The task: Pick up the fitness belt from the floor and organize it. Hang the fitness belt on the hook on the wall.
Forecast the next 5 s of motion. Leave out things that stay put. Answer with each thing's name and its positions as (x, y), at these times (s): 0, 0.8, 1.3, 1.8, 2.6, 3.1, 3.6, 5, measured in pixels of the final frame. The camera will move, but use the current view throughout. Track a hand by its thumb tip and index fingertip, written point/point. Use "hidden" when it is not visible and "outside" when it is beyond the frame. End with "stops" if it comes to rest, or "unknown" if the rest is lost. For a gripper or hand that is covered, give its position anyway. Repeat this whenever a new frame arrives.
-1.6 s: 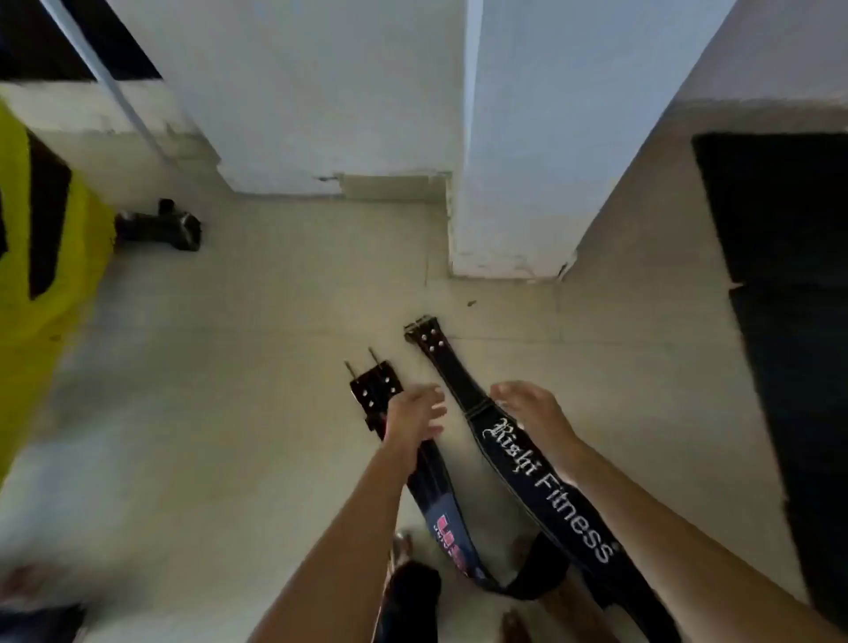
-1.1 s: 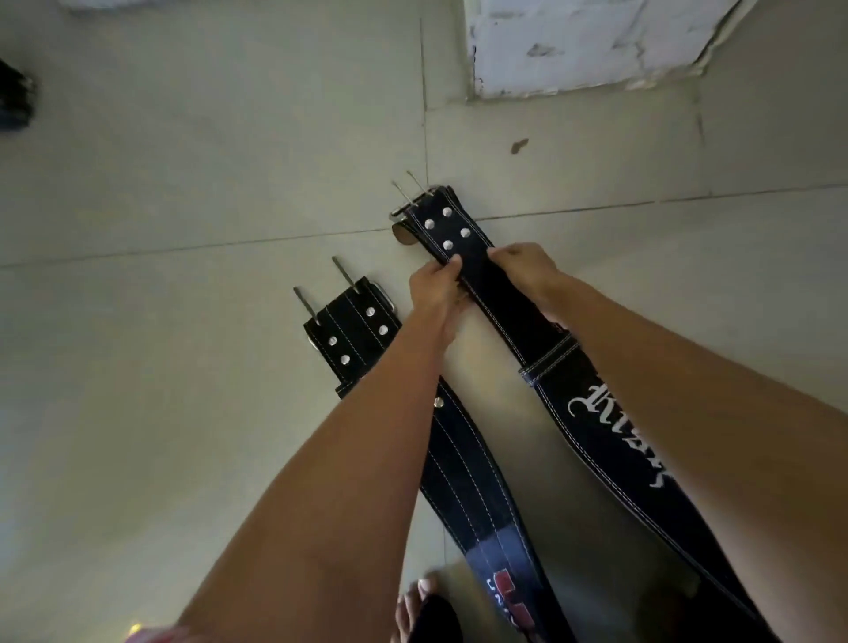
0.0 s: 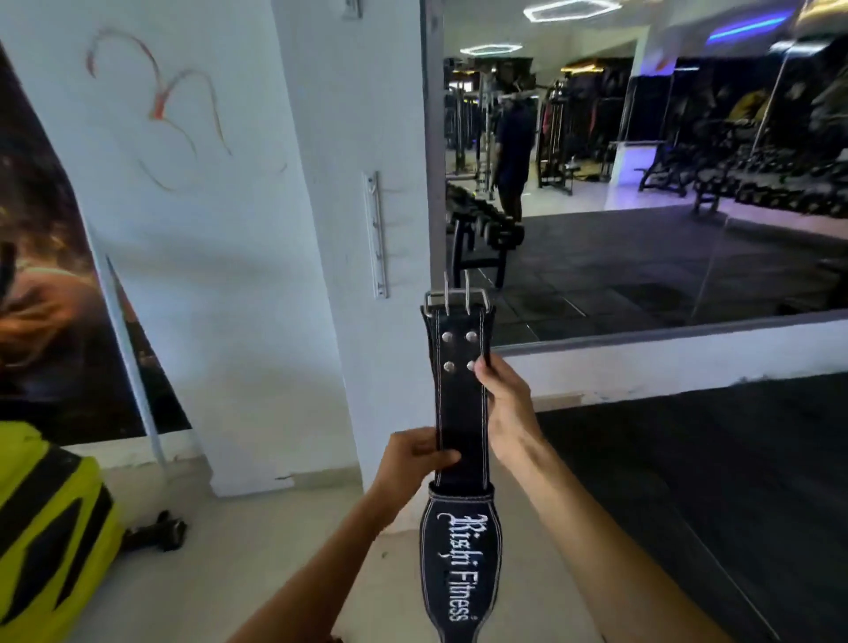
black Rishi Fitness belt: (461, 570) (420, 491) (396, 513) (411, 546) (421, 507) (407, 488) (422, 497) (401, 589)
left hand: (458, 458)/(465, 444) (416, 271)/(418, 253) (405, 259)/(410, 241) (408, 309)/(413, 295) (416, 363)/(419, 373) (411, 352)/(415, 345) (422, 257)/(431, 268) (430, 349)/(436, 350)
right hand: (468, 366)/(458, 357) (446, 368)/(450, 363) (434, 303)/(421, 295) (424, 257)/(413, 253) (445, 345)/(443, 340) (435, 301)/(433, 297) (430, 327)/(427, 312) (432, 290)/(422, 298)

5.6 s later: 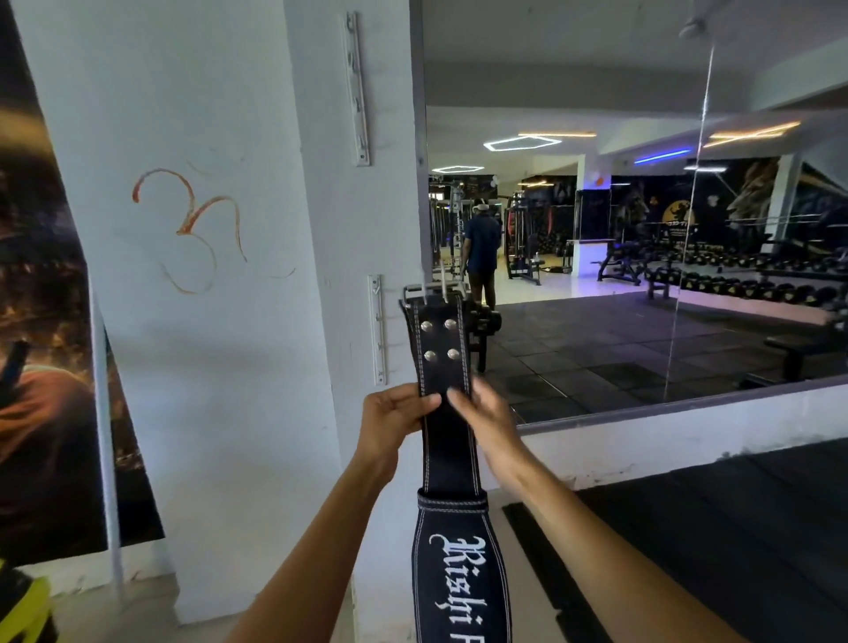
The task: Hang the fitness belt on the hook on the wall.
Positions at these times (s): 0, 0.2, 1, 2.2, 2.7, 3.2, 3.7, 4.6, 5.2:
black Rishi Fitness belt: (461, 603) (455, 584) (457, 591) (376, 302) (375, 239) (377, 246) (382, 272) (358, 295) (325, 314)
left hand: (441, 402)/(445, 391) (434, 408)/(440, 396) (414, 323)/(428, 352) (332, 121)/(345, 151) (336, 93)/(337, 103) (349, 112)/(344, 121) (353, 123)/(348, 120) (376, 352)/(352, 318) (340, 527)/(335, 521)
right hand: (446, 391)/(440, 372) (450, 410)/(444, 391) (446, 326)/(429, 347) (374, 119)/(372, 145) (373, 93)/(375, 106) (359, 109)/(364, 116) (369, 125)/(372, 114) (392, 343)/(403, 332) (366, 475)/(366, 500)

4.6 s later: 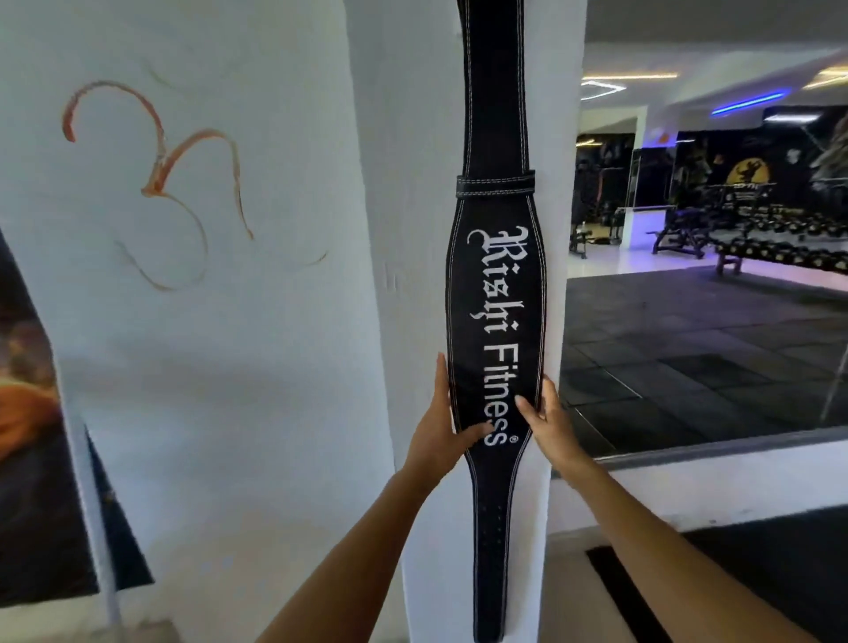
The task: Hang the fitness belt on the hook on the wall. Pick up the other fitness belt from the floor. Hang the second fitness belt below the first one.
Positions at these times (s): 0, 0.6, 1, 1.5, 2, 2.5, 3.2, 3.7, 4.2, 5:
black Rishi Fitness belt: (497, 331) (578, 409) stops
left hand: (495, 424)/(444, 352) outside outside outside outside outside unknown
right hand: (515, 398)/(529, 372) outside outside outside outside outside unknown

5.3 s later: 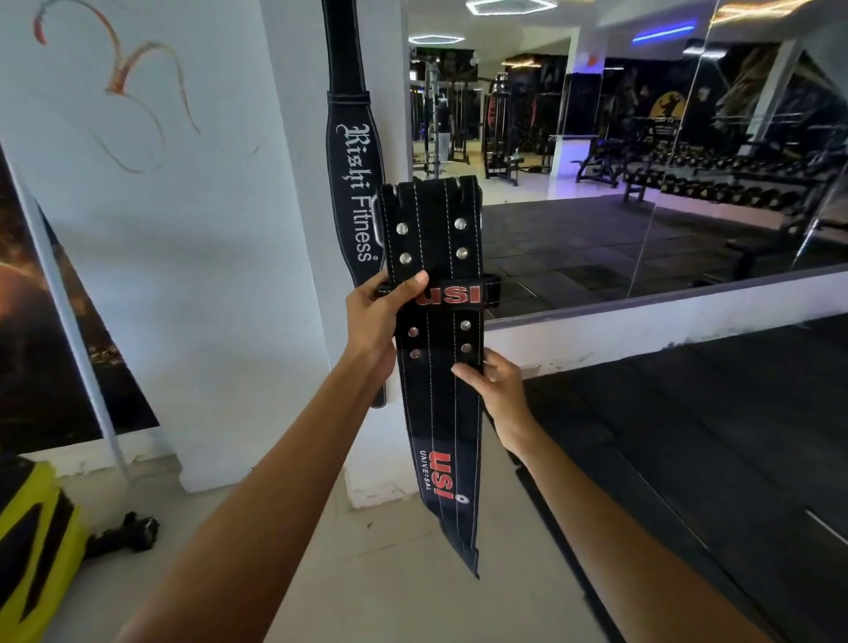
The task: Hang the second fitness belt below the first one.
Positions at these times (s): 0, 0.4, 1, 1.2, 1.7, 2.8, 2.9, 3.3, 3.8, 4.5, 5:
black belt with red USI logo: (444, 444) (446, 447) (429, 481) (433, 467) (446, 454) (447, 416) (443, 394) (379, 225) (356, 79) (352, 61) (349, 52)
left hand: (426, 277)/(425, 272) (413, 291)/(412, 282) (403, 238)/(435, 260) (402, 240)/(428, 245) (405, 231)/(426, 258) (380, 207)/(404, 232) (373, 195)/(396, 218) (314, 54)/(339, 85) outside outside outside
right hand: (451, 373)/(451, 356) (476, 294)/(458, 297) (480, 224)/(448, 259) (472, 225)/(443, 235) (476, 219)/(443, 234) (447, 225)/(439, 221) (436, 220)/(430, 209) (388, 57)/(372, 73) outside outside outside

